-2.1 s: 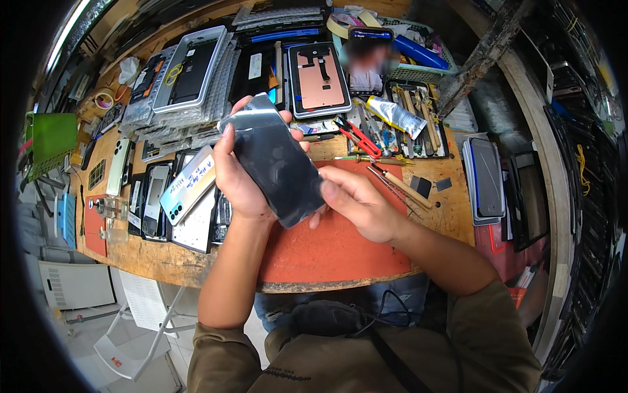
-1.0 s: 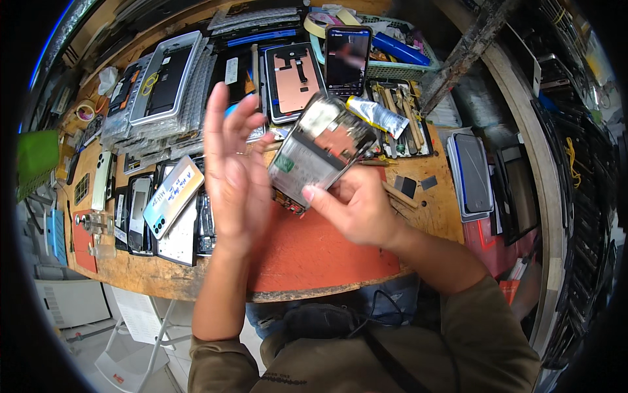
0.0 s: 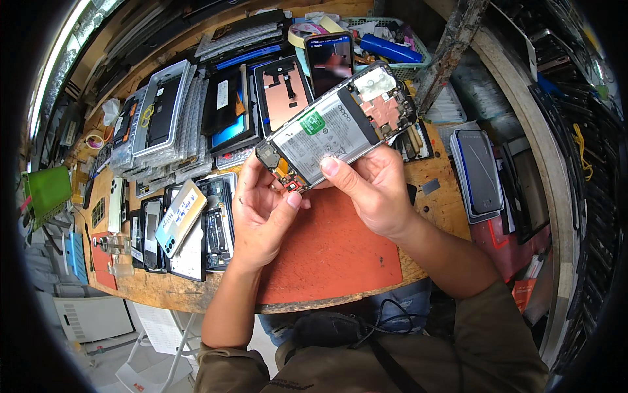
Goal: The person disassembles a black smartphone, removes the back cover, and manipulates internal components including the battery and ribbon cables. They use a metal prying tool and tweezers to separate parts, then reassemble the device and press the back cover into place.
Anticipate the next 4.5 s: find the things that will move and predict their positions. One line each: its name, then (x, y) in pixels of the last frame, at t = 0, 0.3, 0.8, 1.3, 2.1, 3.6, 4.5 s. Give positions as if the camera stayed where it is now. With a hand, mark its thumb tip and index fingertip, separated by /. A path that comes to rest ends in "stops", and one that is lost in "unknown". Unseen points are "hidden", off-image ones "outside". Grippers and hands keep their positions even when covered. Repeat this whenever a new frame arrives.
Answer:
black smartphone with exposed battery: (334, 128) (335, 128) (336, 128) (332, 133) (335, 134) (320, 143) (292, 137)
small white paper patch: (373, 84) (373, 84) (373, 88) (372, 91) (376, 96) (322, 98) (282, 91)
left hand: (298, 195)/(270, 140) (300, 189)/(271, 140) (302, 188)/(276, 142) (305, 195)/(278, 140) (301, 192)/(275, 137) (317, 195)/(300, 156) (302, 193)/(279, 153)
right hand: (326, 164)/(312, 150) (329, 161)/(316, 148) (325, 165)/(320, 141) (312, 185)/(322, 136) (308, 189)/(326, 139) (318, 159)/(308, 152) (311, 194)/(316, 182)

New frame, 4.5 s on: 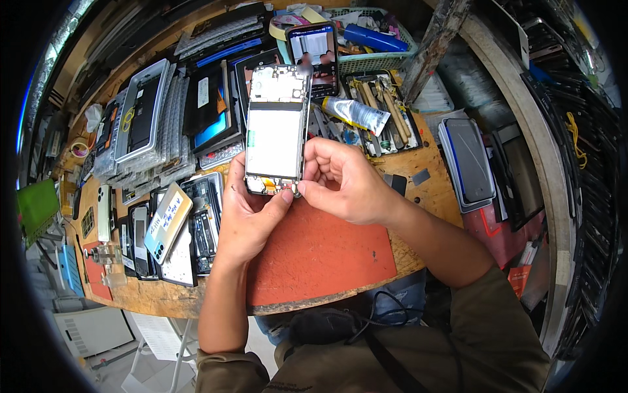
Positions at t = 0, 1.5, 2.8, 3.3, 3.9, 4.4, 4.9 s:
black smartphone with exposed battery: (277, 132) (274, 137) (292, 195) (298, 197) (299, 197) (305, 203) (288, 176)
small white paper patch: (264, 84) (261, 93) (260, 163) (270, 169) (271, 168) (279, 173) (254, 155)
left hand: (289, 190)/(264, 149) (293, 194)/(268, 156) (268, 174)/(268, 154) (281, 181)/(273, 156) (287, 182)/(277, 155) (295, 188)/(285, 159) (268, 169)/(257, 145)
right hand: (299, 190)/(303, 177) (292, 193)/(302, 182) (305, 176)/(315, 175) (297, 180)/(307, 177) (303, 176)/(314, 178) (312, 153)/(313, 162) (296, 172)/(294, 155)

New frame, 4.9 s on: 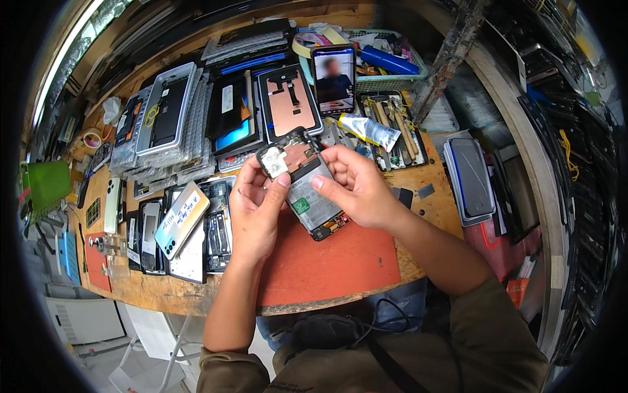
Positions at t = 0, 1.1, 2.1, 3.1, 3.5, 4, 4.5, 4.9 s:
black smartphone with exposed battery: (304, 184) (305, 183) (304, 187) (303, 188) (303, 189) (310, 182) (315, 174) (323, 165)
small white paper patch: (274, 162) hidden hidden hidden hidden (278, 173) (290, 170) hidden
left hand: (286, 176)/(276, 153) (264, 176)/(244, 151) (261, 176)/(254, 148) (261, 179)/(236, 146) (259, 179)/(242, 149) (273, 186)/(248, 149) (289, 188)/(257, 143) (258, 172)/(215, 132)
right hand: (312, 180)/(310, 165) (317, 191)/(319, 177) (313, 196)/(311, 180) (318, 196)/(316, 183) (314, 197)/(312, 186) (321, 186)/(321, 167) (325, 174)/(324, 157) (338, 158)/(334, 144)

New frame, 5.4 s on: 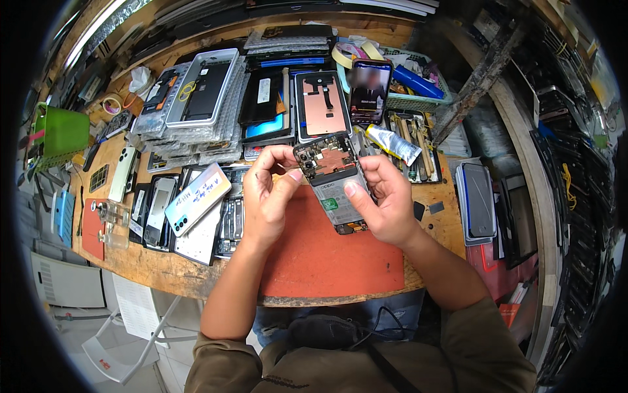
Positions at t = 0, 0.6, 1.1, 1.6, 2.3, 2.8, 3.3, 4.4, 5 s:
black smartphone with exposed battery: (334, 184) (331, 190) (331, 190) (335, 186) (378, 167) (382, 163) (372, 171) (370, 175) (375, 170)
left hand: (294, 172)/(296, 157) (296, 178)/(291, 169) (306, 177)/(298, 166) (305, 167)/(295, 159) (290, 152)/(294, 148) (313, 167)/(314, 167) (364, 223)/(357, 207) (365, 226)/(370, 206) (371, 236)/(366, 217)
right hand: (347, 187)/(346, 167) (344, 189)/(342, 170) (343, 188)/(340, 171) (345, 182)/(344, 167) (393, 146)/(350, 149) (406, 140)/(360, 136) (399, 145)/(345, 159) (401, 150)/(352, 159) (402, 155)/(338, 161)

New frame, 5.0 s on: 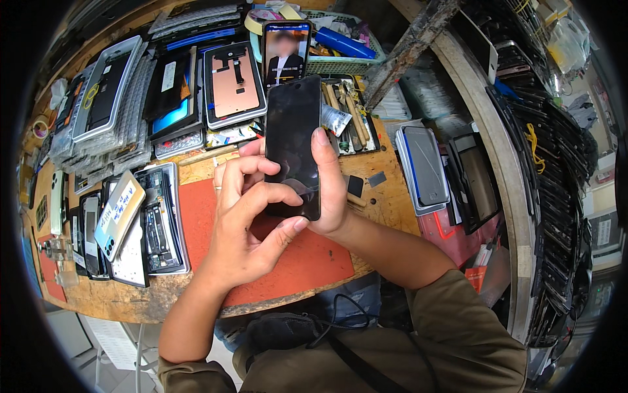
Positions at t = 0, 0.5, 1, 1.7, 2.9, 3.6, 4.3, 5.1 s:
black smartphone with exposed battery: (293, 147) (287, 150) (294, 154) (296, 153) (298, 152) (301, 153) (241, 250) (245, 253)
left hand: (302, 226)/(291, 205) (306, 220)/(286, 199) (287, 216)/(300, 192) (289, 213)/(289, 208) (276, 210)/(289, 198) (271, 208)/(276, 199) (123, 280)/(110, 274) (105, 259)/(107, 250)
right hand: (324, 125)/(250, 144) (317, 125)/(252, 147) (333, 118)/(265, 133) (332, 123)/(269, 129) (337, 120)/(273, 126) (341, 120)/(275, 126) (259, 264)/(250, 222) (290, 275)/(280, 237)

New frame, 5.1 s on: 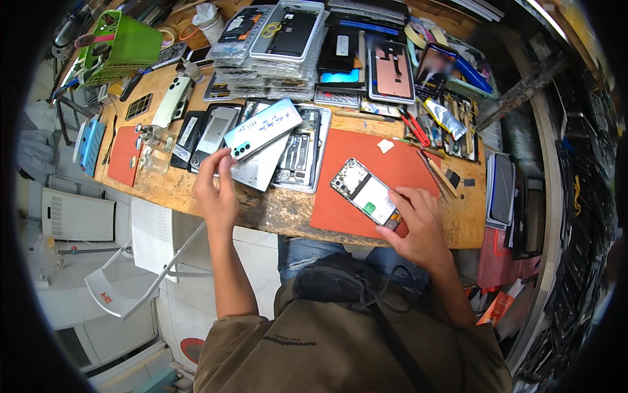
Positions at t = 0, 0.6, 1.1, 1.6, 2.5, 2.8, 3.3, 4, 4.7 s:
black smartphone with exposed battery: (367, 195) (350, 196) (350, 196) (350, 196) (350, 196) (358, 186) (368, 194) (436, 171) (418, 142)
iridescent back cover with handwriting: (264, 129) (290, 156) (260, 169) (242, 156) (266, 131) stops
black phone midframe: hidden hidden (266, 176) (246, 162) (232, 194) (264, 182) (298, 167) (365, 198) (370, 201)
left hand: (225, 159)/(228, 153) (275, 192)/(259, 143) (235, 173)/(227, 150) (225, 154)/(208, 118) (188, 190)/(194, 153) (213, 168)/(226, 163) (244, 160)/(252, 142) (324, 183)/(326, 167) (240, 165)/(237, 162)
right hand: (384, 228)/(393, 194) (341, 192)/(335, 139) (285, 183)/(270, 160) (269, 177)/(250, 151) (303, 161)/(304, 126) (379, 217)/(384, 172) (379, 201)/(381, 178) (464, 172)/(430, 158) (424, 164)/(435, 135)

